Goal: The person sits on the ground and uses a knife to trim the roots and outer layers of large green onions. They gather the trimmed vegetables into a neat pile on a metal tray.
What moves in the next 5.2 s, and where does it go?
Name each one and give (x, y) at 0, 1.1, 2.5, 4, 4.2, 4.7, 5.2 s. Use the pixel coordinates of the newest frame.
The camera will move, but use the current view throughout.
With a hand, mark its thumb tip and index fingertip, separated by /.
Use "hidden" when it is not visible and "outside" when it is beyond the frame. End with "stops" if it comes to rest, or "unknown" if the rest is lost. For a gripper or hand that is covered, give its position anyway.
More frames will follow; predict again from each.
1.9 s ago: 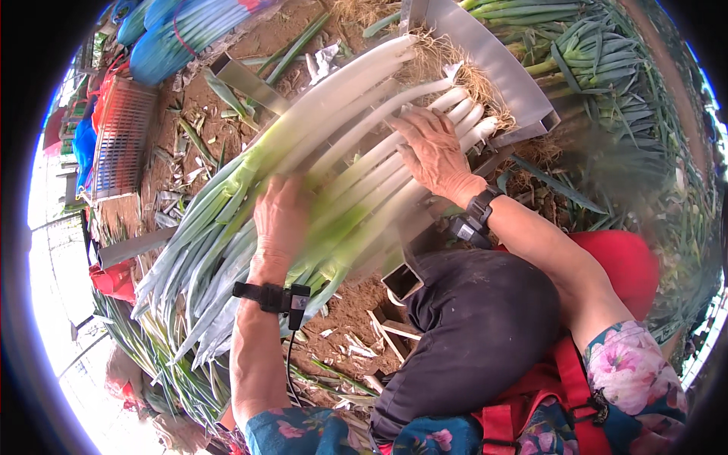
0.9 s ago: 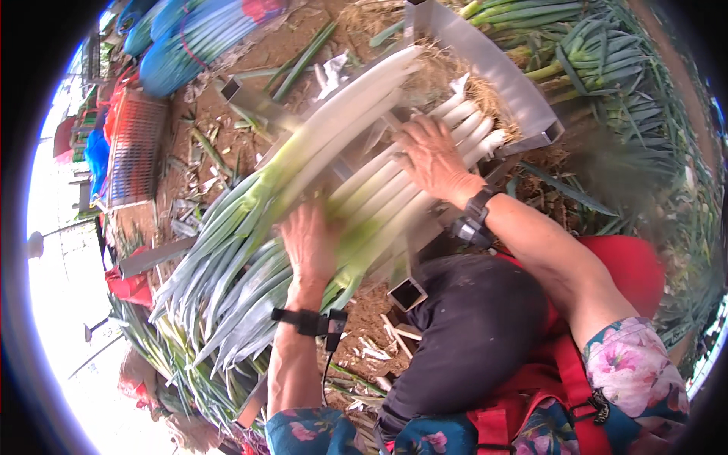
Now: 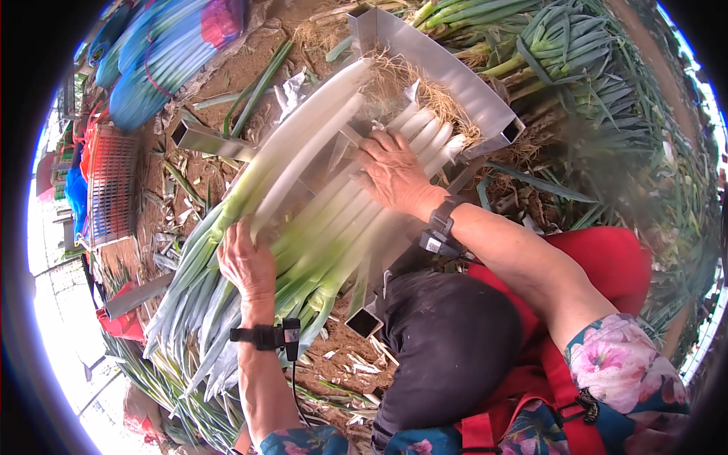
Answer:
thick peeled green onion: (273, 202) (294, 194) (277, 214) (282, 210) stops
long peeled green onion: hidden hidden hidden (261, 180) (267, 176) (267, 186) (249, 192)
left hand: (261, 233)/(249, 215) (273, 236)/(262, 211) (275, 236)/(266, 206) (250, 209)/(233, 185) (250, 209)/(234, 185) (270, 214)/(253, 188) (259, 220)/(245, 188)
right hand: (354, 177)/(356, 154) (397, 90)/(393, 84) (367, 143)/(353, 115) (377, 153)/(366, 124) stops

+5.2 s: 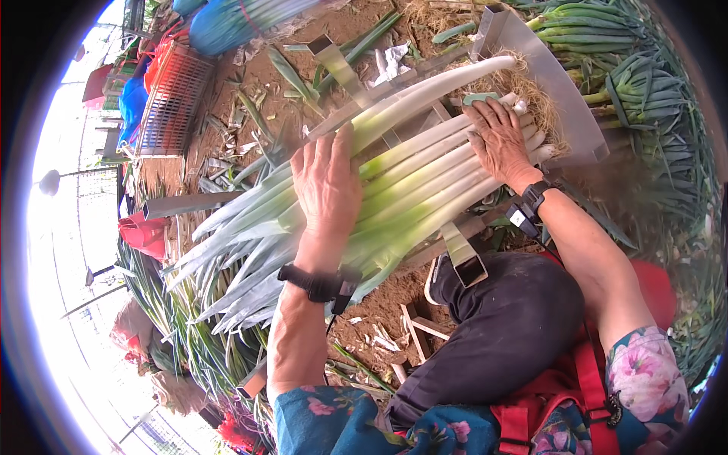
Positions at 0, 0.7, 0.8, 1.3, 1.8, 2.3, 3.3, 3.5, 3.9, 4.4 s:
long peeled green onion: (369, 125) (400, 139) (399, 139) (396, 133) (406, 134) (393, 124) stops
large peeled green onion: (360, 122) (360, 122) (360, 122) (360, 122) (360, 122) (360, 122) (353, 110) (348, 109) (307, 114) (241, 96)
left hand: (350, 161)/(349, 125) (333, 179)/(333, 154) (333, 177)/(333, 154) (345, 164)/(345, 145) (352, 166)/(351, 146) (358, 163)/(359, 148) (315, 145)/(315, 120) (306, 138)/(307, 112) (248, 162)/(249, 139) (206, 188)/(200, 164)
right hand: (473, 133)/(468, 106) (465, 138)/(466, 109) (465, 137)/(465, 108) (470, 138)/(468, 109) (469, 132)/(468, 110) (455, 129)/(455, 105) stops

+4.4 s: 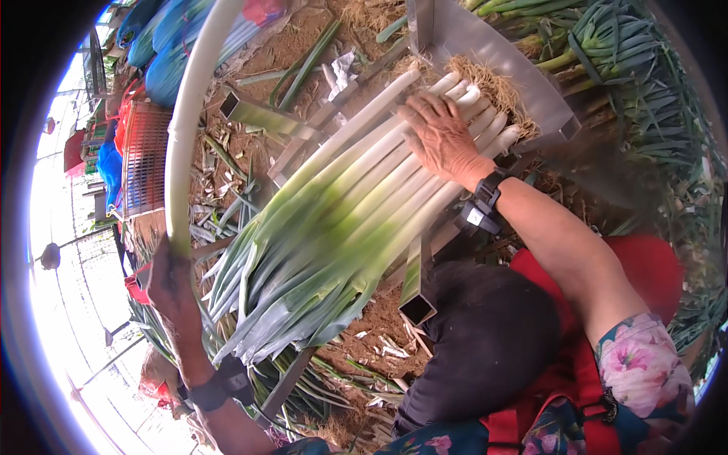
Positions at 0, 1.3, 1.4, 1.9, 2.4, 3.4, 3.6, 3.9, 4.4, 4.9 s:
long peeled green onion: (301, 176) (285, 171) (287, 169) (324, 156) (326, 163) (344, 150) stops
large peeled green onion: (179, 176) (375, 245) (375, 245) (375, 245) (375, 245) (375, 245) (375, 245) (355, 258) (285, 196) (291, 168)
left hand: (181, 256)/(171, 234) (277, 201)/(273, 187) (278, 197)/(276, 184) (298, 179)/(297, 167) (305, 184)/(306, 171) (336, 186)/(314, 161) (393, 230)/(373, 193) (367, 267)/(355, 241) (279, 221)/(272, 199) (323, 166)/(307, 149)
right hand: (406, 133)/(405, 106) (408, 135)/(402, 107) (409, 134)/(403, 107) (404, 137)/(402, 109) (393, 124)/(389, 96) (396, 127)/(388, 96) (401, 123)/(393, 91) stops

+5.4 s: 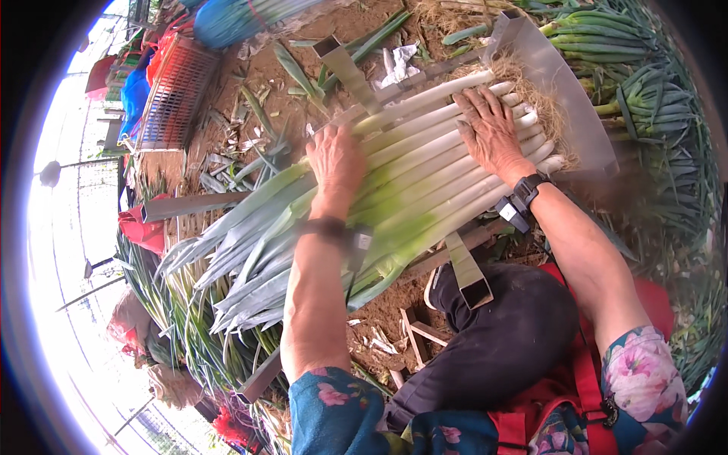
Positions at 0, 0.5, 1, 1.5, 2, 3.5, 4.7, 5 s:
large peeled green onion: (359, 130) (382, 125) (385, 126) (400, 108) stops
left hand: (353, 137)/(350, 122) (359, 138)/(356, 125) (366, 136)/(363, 124) (372, 141)/(360, 123) (390, 143)/(361, 120) (355, 136)/(323, 117) (345, 135)/(315, 118) (349, 135)/(321, 117)
right hand: (459, 123)/(459, 95) (455, 125)/(456, 96) (456, 127)/(459, 98) (463, 101)/(468, 75) (461, 103)/(465, 73) (592, 175)/(591, 174) (603, 180)/(604, 177) (611, 170)/(606, 164)

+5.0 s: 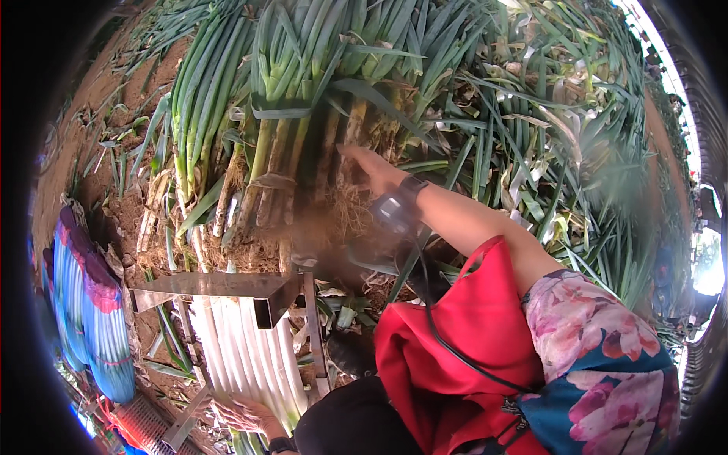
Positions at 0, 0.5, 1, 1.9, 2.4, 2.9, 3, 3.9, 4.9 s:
green onion with dirty outer skin: (381, 125) (402, 99) (605, 146) (625, 165) (582, 177) (562, 161) (566, 169) (534, 153) (508, 158)
left hand: (230, 390)/(212, 396) (235, 395)/(218, 401) (190, 377)/(184, 373) (617, 150)/(607, 138) (617, 161)/(600, 142) (502, 200)/(483, 190) (525, 148)/(503, 145) (578, 139)/(535, 101) (544, 106)/(503, 84)
right hand: (343, 156)/(341, 150) (400, 125)/(399, 135) (626, 193)/(614, 188) (630, 345)/(620, 320) (565, 230)/(546, 233) (573, 249)/(551, 245) (575, 278)/(553, 264) (577, 207)/(551, 174) (549, 219)/(560, 192)

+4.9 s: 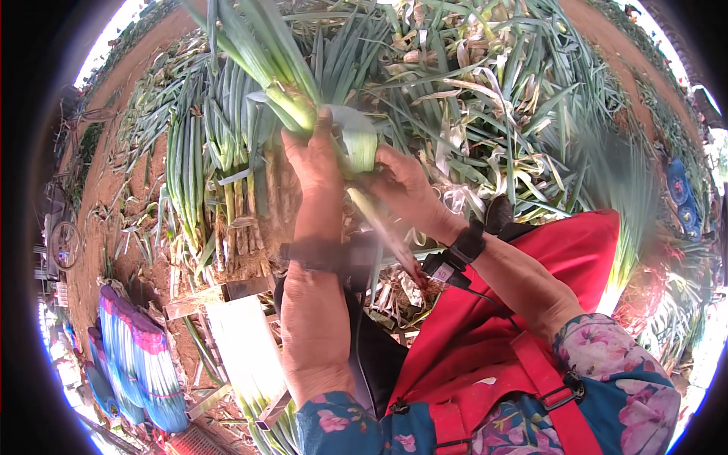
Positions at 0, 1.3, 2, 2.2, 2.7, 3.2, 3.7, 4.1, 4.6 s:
green onion with dirty outer skin: (330, 154) (330, 131) (362, 127) (367, 129) (353, 120) (345, 114) (354, 112) (360, 129) (388, 118)
left hand: (326, 107)/(304, 110) (303, 128)/(311, 117) (341, 124)/(338, 110) (346, 125)/(343, 112) (359, 103)/(386, 105) (401, 168)/(413, 155) (312, 132)/(312, 128) (368, 139)/(350, 132) (413, 203)/(413, 188)
right hand: (360, 180)/(354, 157) (422, 216)/(417, 199) (432, 213)/(431, 201) (437, 221)/(432, 212) (449, 242)/(436, 247) (454, 258)/(438, 271) (432, 220)/(428, 224) (431, 222)/(429, 223) (434, 210)/(436, 225)

